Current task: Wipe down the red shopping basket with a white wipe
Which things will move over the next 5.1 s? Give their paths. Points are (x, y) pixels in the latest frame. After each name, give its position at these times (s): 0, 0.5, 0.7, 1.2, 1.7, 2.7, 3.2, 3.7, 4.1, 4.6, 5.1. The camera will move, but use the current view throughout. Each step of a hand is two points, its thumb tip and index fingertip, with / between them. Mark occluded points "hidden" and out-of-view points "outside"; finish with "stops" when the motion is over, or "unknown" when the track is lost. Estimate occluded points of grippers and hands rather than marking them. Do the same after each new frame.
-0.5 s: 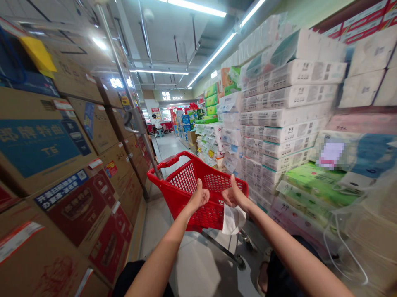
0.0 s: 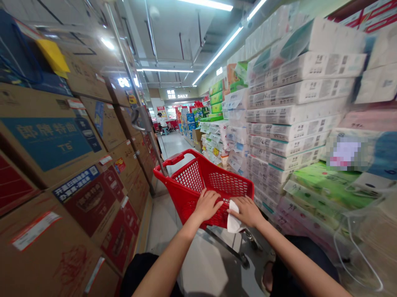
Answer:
white wipe: (234, 217) (237, 216) (240, 216) (230, 214) (229, 216) (225, 197) (229, 194) (225, 194) (228, 188) (212, 204) (214, 206)
left hand: (221, 200)/(221, 198) (229, 201)/(236, 196) (230, 200)/(236, 201) (210, 203)/(212, 196) (209, 209)/(212, 199) (202, 179)/(201, 182) (219, 185)/(221, 185) (198, 180)/(200, 182) (224, 186)/(229, 181) (208, 207)/(208, 194) (209, 205)/(209, 192)
right hand: (229, 210)/(229, 199) (242, 207)/(242, 207) (243, 206)/(245, 208) (268, 213)/(266, 216) (237, 200)/(237, 199) (243, 183)/(241, 184) (232, 184)/(229, 182) (245, 182)/(245, 181) (228, 183)/(230, 178) (216, 213)/(209, 198) (214, 205)/(211, 194)

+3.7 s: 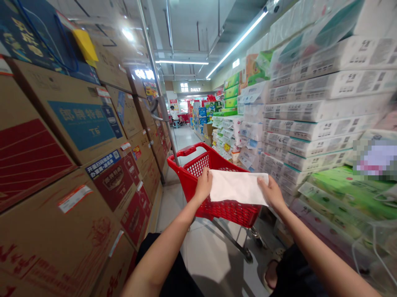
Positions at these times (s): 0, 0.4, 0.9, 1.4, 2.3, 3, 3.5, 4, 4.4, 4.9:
white wipe: (238, 187) (242, 181) (224, 196) (224, 198) (240, 202) (257, 198) (242, 207) (254, 196) (240, 205) (233, 191)
left hand: (211, 172)/(212, 174) (238, 179)/(243, 175) (218, 198)/(219, 187) (219, 197)/(219, 185) (216, 200)/(220, 189) (215, 187)/(214, 187) (223, 196)/(225, 194) (232, 208)/(229, 208) (217, 199)/(216, 200) (220, 205)/(216, 213)
right hand: (258, 178)/(258, 178) (242, 177)/(244, 173) (227, 205)/(220, 190) (224, 198)/(222, 186) (236, 205)/(227, 192) (255, 206)/(248, 199) (233, 220)/(225, 204) (253, 204)/(246, 196) (237, 218)/(227, 204) (235, 199)/(227, 194)

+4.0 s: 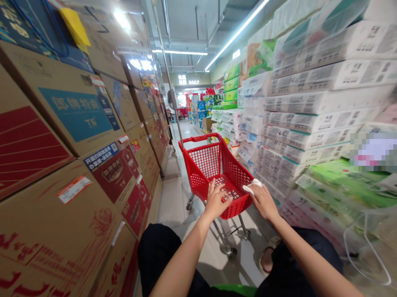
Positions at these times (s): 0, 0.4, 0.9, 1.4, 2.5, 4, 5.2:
white wipe: (253, 187) (239, 196) (232, 183) (232, 194) (232, 197) (250, 193) (243, 195)
left hand: (231, 199)/(229, 199) (217, 190)/(216, 192) (220, 196)/(216, 204) (220, 197)/(217, 203) (217, 202)/(214, 208) (232, 205)/(227, 197) (224, 201)/(222, 188)
right hand: (252, 195)/(245, 187) (237, 208)/(227, 195) (235, 190)/(226, 185) (234, 207)/(224, 198) (235, 209)/(224, 202) (244, 202)/(239, 188) (239, 206)/(232, 191)

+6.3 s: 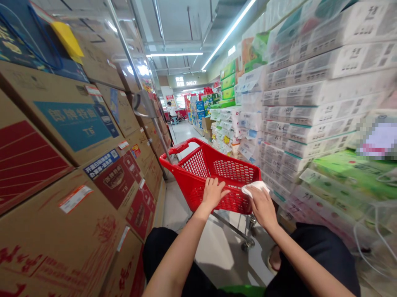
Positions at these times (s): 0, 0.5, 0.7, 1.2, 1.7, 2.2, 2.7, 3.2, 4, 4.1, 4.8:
white wipe: (256, 189) (244, 187) (255, 189) (238, 184) (260, 189) (235, 184) (252, 189) (223, 180) (186, 172) (185, 171) (206, 182)
left hand: (229, 191)/(224, 184) (225, 191)/(224, 184) (215, 183)/(213, 178) (220, 182)/(219, 181) (221, 184)/(220, 179) (220, 186)/(221, 172) (218, 187)/(219, 174) (235, 187)/(237, 176) (204, 180)/(199, 170) (202, 178)/(198, 170) (215, 187)/(218, 178)
right hand: (251, 197)/(246, 187) (241, 197)/(233, 183) (253, 200)/(247, 185) (230, 196)/(227, 180) (255, 203)/(251, 187) (225, 199)/(224, 182) (249, 204)/(243, 189) (227, 197)/(222, 183) (247, 194)/(254, 200) (246, 195)/(254, 199) (236, 202)/(237, 195)

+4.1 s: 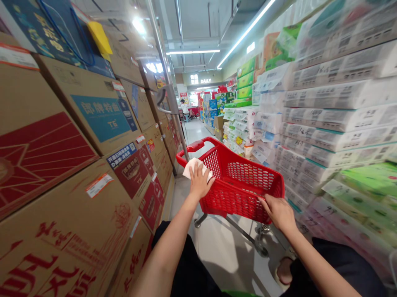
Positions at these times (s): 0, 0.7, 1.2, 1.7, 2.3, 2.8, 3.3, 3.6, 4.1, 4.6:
white wipe: (197, 170) (218, 183) (212, 176) (220, 189) (215, 192) (235, 200) (246, 204) (254, 199) (249, 182) (245, 208)
left hand: (214, 178)/(210, 170) (227, 189)/(230, 180) (225, 181)/(224, 175) (229, 193)/(231, 188) (226, 202)/(224, 191) (255, 224)/(250, 197) (233, 191)/(233, 189) (244, 207)/(238, 205) (238, 212)/(232, 211) (232, 211)/(225, 214)
right hand: (260, 201)/(268, 207) (249, 207)/(249, 200) (257, 210)/(260, 205) (248, 211)/(248, 201) (248, 205)/(250, 201) (249, 194)/(244, 188) (237, 206)/(233, 197) (255, 199)/(249, 193) (249, 178)/(245, 177) (243, 209)/(244, 208)

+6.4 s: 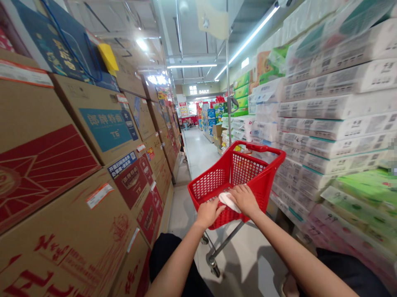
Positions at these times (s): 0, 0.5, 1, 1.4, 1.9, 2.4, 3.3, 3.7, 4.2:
red shopping cart: (235, 184) (243, 188) (245, 189) (245, 189) (247, 189) stops
white wipe: (230, 200) (262, 185) (262, 186) (276, 178) (258, 188) (280, 175) (259, 185) (258, 186) (261, 186)
left hand: (225, 206)/(220, 203) (216, 202)/(213, 201) (218, 202)/(215, 202) (219, 202)/(215, 202) (231, 200)/(228, 193) (248, 199)/(249, 183) (246, 201)/(247, 185) (247, 203)/(247, 189) (249, 205)/(248, 189)
right hand: (229, 195)/(229, 193) (259, 183)/(257, 179) (258, 188)/(257, 179) (278, 180)/(272, 170) (246, 193)/(247, 186) (275, 179)/(272, 171) (267, 192)/(254, 180) (264, 194)/(253, 180) (266, 195)/(257, 180)

